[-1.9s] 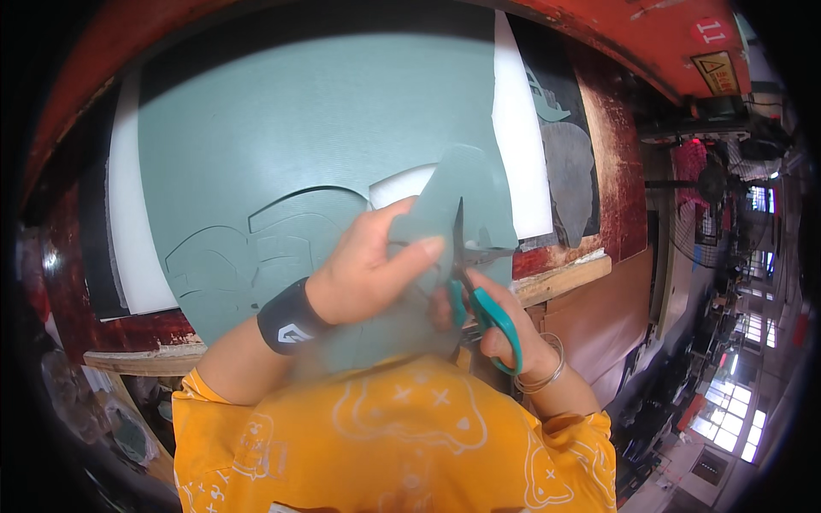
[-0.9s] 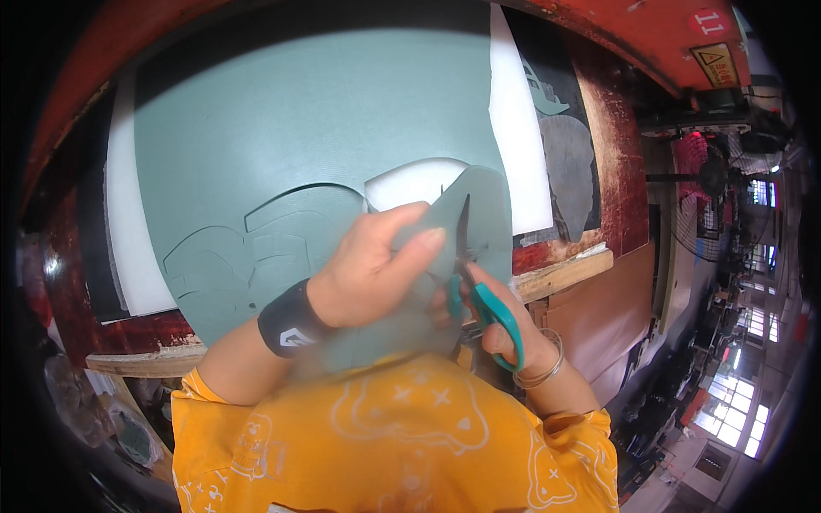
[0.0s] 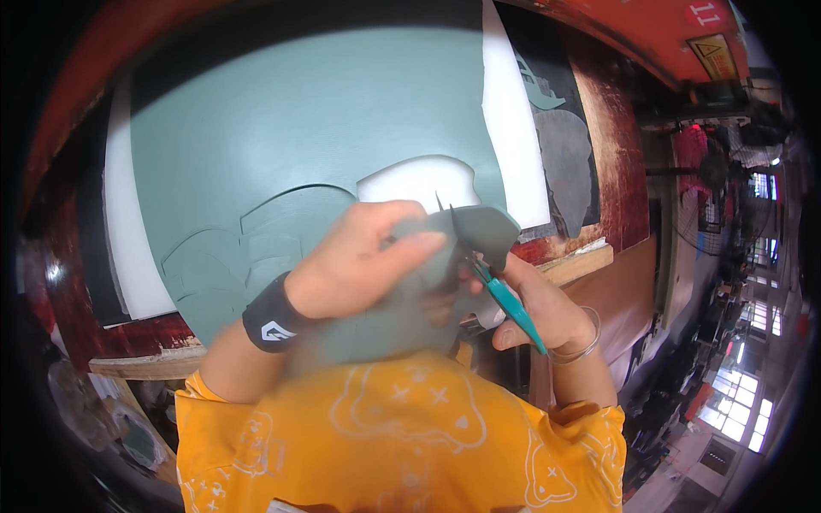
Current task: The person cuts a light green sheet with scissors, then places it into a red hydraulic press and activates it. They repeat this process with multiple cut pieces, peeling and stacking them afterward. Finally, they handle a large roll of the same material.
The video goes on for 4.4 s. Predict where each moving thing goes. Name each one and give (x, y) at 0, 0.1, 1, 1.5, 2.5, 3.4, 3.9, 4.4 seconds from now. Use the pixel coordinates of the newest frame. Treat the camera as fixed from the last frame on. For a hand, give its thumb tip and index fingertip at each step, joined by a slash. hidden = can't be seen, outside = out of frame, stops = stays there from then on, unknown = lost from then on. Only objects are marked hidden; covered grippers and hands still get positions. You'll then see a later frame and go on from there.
teal-handled scissors: (491, 281) (489, 287) (465, 190) (458, 310) (457, 274) (458, 284) (458, 288) (452, 291)
green slotted cutout piece: (443, 250) (423, 209) (419, 202) (425, 208) (434, 201) (439, 214) (437, 220) (433, 226)
left hand: (429, 233)/(432, 239) (405, 197)/(419, 208) (420, 212)/(441, 212) (412, 190)/(431, 200) (422, 207)/(440, 224) (425, 226)/(445, 232) (426, 237)/(440, 244) (416, 209)/(407, 202)
right hand: (490, 351)/(462, 273) (478, 364)/(467, 283) (433, 242)/(461, 204) (475, 366)/(450, 335) (460, 338)/(432, 286) (444, 349)/(436, 298) (444, 350)/(436, 299) (430, 354)/(436, 300)

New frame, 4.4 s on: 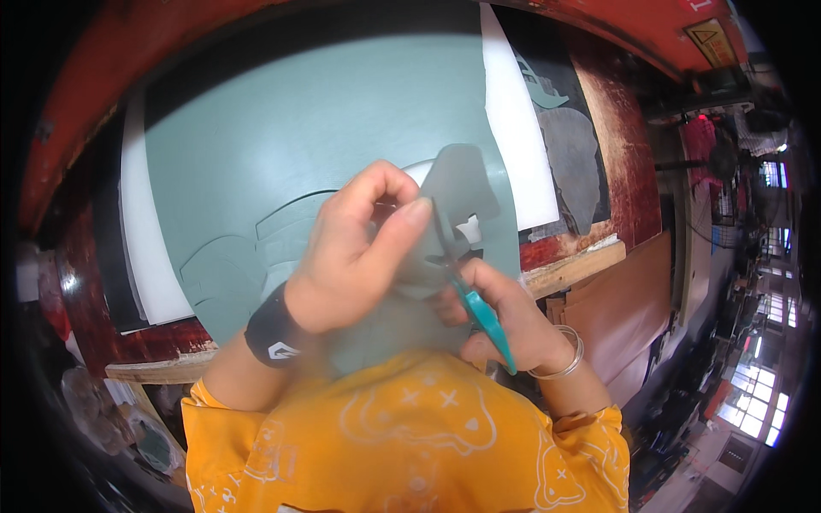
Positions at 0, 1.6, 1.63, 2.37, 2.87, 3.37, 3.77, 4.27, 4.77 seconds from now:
teal-handled scissors: (466, 290) (563, 180) (566, 182) (532, 151) stops
large light green sheet: (317, 149) (317, 149) (317, 149) (317, 149) (317, 149) (317, 149) (316, 160) (295, 169) (289, 180)
green slotted cutout piece: (443, 224) (406, 196) (410, 199) (389, 219) (263, 50) (67, 216) hidden hidden hidden
green slotted cutout piece: (285, 246) (285, 246) (285, 246) (285, 246) (285, 246) (285, 246) (285, 246) (285, 246) (312, 265)
left hand: (425, 208)/(417, 202) (364, 176)/(374, 185) (368, 180)/(379, 188) (378, 214)/(387, 208) (236, 36)/(249, 43) unknown
right hand: (445, 352)/(451, 299) (563, 218)/(580, 190) (564, 215)/(581, 186) (388, 244)/(407, 227) (395, 287)/(415, 285) (453, 318)/(453, 306) (407, 311)/(403, 310) (409, 328)/(401, 316) (383, 383)/(378, 363)

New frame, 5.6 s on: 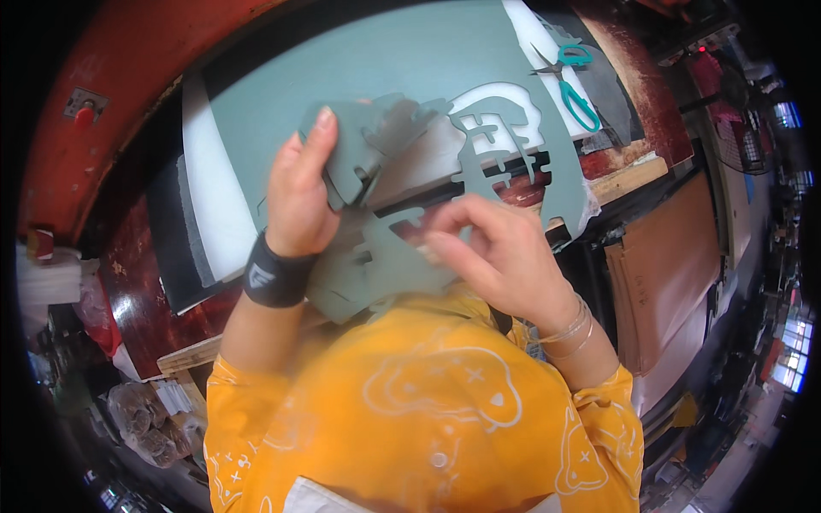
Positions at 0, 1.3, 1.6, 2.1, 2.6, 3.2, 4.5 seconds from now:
large light green sheet: (366, 71) (362, 99) (366, 99) (380, 86) (373, 90) (397, 85) (397, 85)
green slotted cutout piece: (363, 139) (296, 211) (298, 206) (313, 207) (248, 177) (155, 199) (153, 240)
left hand: (318, 120)/(360, 112) (342, 310)/(354, 267) (354, 307)/(361, 254) (360, 299)/(355, 258) (188, 181)/(202, 153) (153, 163)/(171, 135) (192, 209)/(183, 189)
right hand: (426, 251)/(439, 228) (398, 246)/(398, 275) (418, 225)/(414, 252) (398, 230)/(382, 239) (402, 289)/(414, 272) (224, 185)/(200, 155) (562, 103)/(566, 56)

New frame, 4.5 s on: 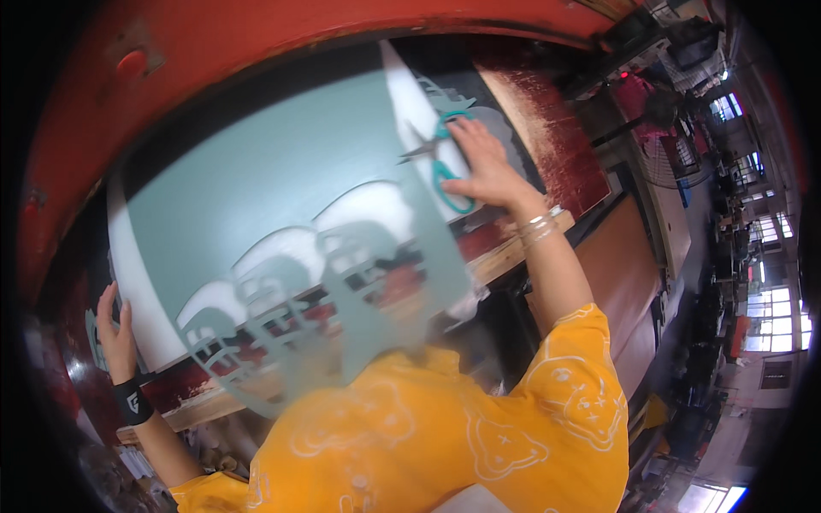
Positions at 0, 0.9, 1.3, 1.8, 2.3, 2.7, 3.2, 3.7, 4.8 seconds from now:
teal-handled scissors: (439, 150) (545, 142) stops
large light green sheet: (276, 192) (282, 181) (283, 170) stops
grey cutting die: (498, 139) (479, 143) (490, 145) (519, 156) stops
white cutting board: (273, 192) (273, 192) (273, 192) (294, 180) (331, 141) stops
tan scrap piece: hidden hidden hidden hidden hidden (510, 210) (510, 210) (504, 218) (604, 253)
left hand: (125, 303)/(116, 282) (165, 274)/(147, 268) (159, 294)/(142, 281) (141, 346)/(125, 331) (527, 279)/(526, 220) (531, 236)/(527, 235) (488, 236)/(480, 234) (489, 232)/(483, 224) (595, 277)/(589, 262)
right hand: (449, 179)/(455, 126) (472, 188)/(484, 142) (492, 185)/(497, 147) (454, 220)/(462, 177) (590, 272)/(594, 265) (599, 289)/(607, 283) (609, 289)/(614, 291) (606, 284)/(611, 287) (596, 252)/(587, 248)

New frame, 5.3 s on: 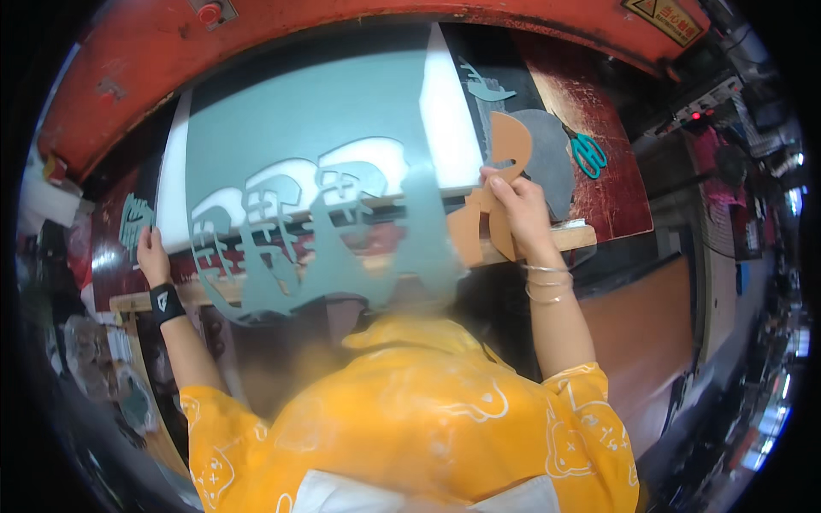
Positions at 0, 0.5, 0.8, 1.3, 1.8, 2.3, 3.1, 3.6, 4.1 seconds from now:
large light green sheet: (301, 122) (300, 132) (288, 115) (296, 100) (321, 144) (350, 131) (292, 135) (292, 123) (293, 144)
white cutting board: (308, 119) (315, 131) (316, 117) (320, 107) (316, 146) (374, 93) (317, 144) (318, 139) (322, 146)
tan scrap piece: (494, 186) (502, 180) (526, 174) (555, 196) (334, 187) (354, 147) hidden hidden hidden
left hand: (156, 227)/(150, 222) (169, 236)/(172, 233) (141, 241)/(151, 232) (143, 229)/(175, 198) (137, 228)/(174, 195) (148, 221)/(186, 194) (189, 222)/(214, 210) (188, 223)/(216, 221) (169, 237)/(159, 226)
right hand: (499, 181)/(494, 183) (484, 176)/(491, 178) (507, 159)/(500, 156) (549, 170)/(532, 163) (433, 151)/(427, 138) (413, 166)/(408, 152) (517, 198)/(520, 173) (481, 169)/(493, 153) (489, 179)/(500, 168)

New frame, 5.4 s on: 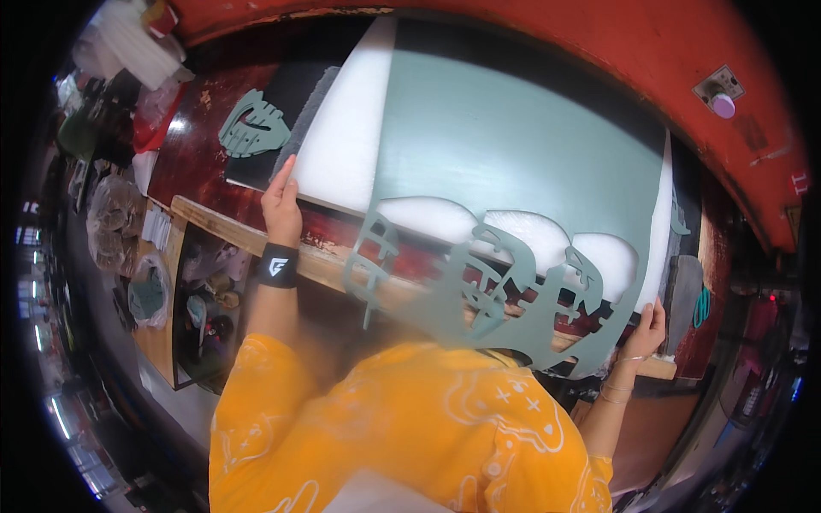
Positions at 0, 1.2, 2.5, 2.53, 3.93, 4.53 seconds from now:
large light green sheet: (520, 167) (524, 208) (385, 142) stops
grey cutting die: (684, 298) (684, 298) (533, 152) (526, 144) (436, 149) (436, 149)
left hand: (292, 181)/(294, 157) (318, 214)/(316, 194) (392, 213)/(394, 166) (390, 215)/(393, 167) (360, 239)/(355, 212) (386, 279)/(379, 267)
right hand: (649, 304)/(653, 295) (619, 348)/(634, 326) (516, 191)/(539, 143) (495, 179)/(520, 133) (475, 159)/(505, 120) (765, 255)/(781, 286)

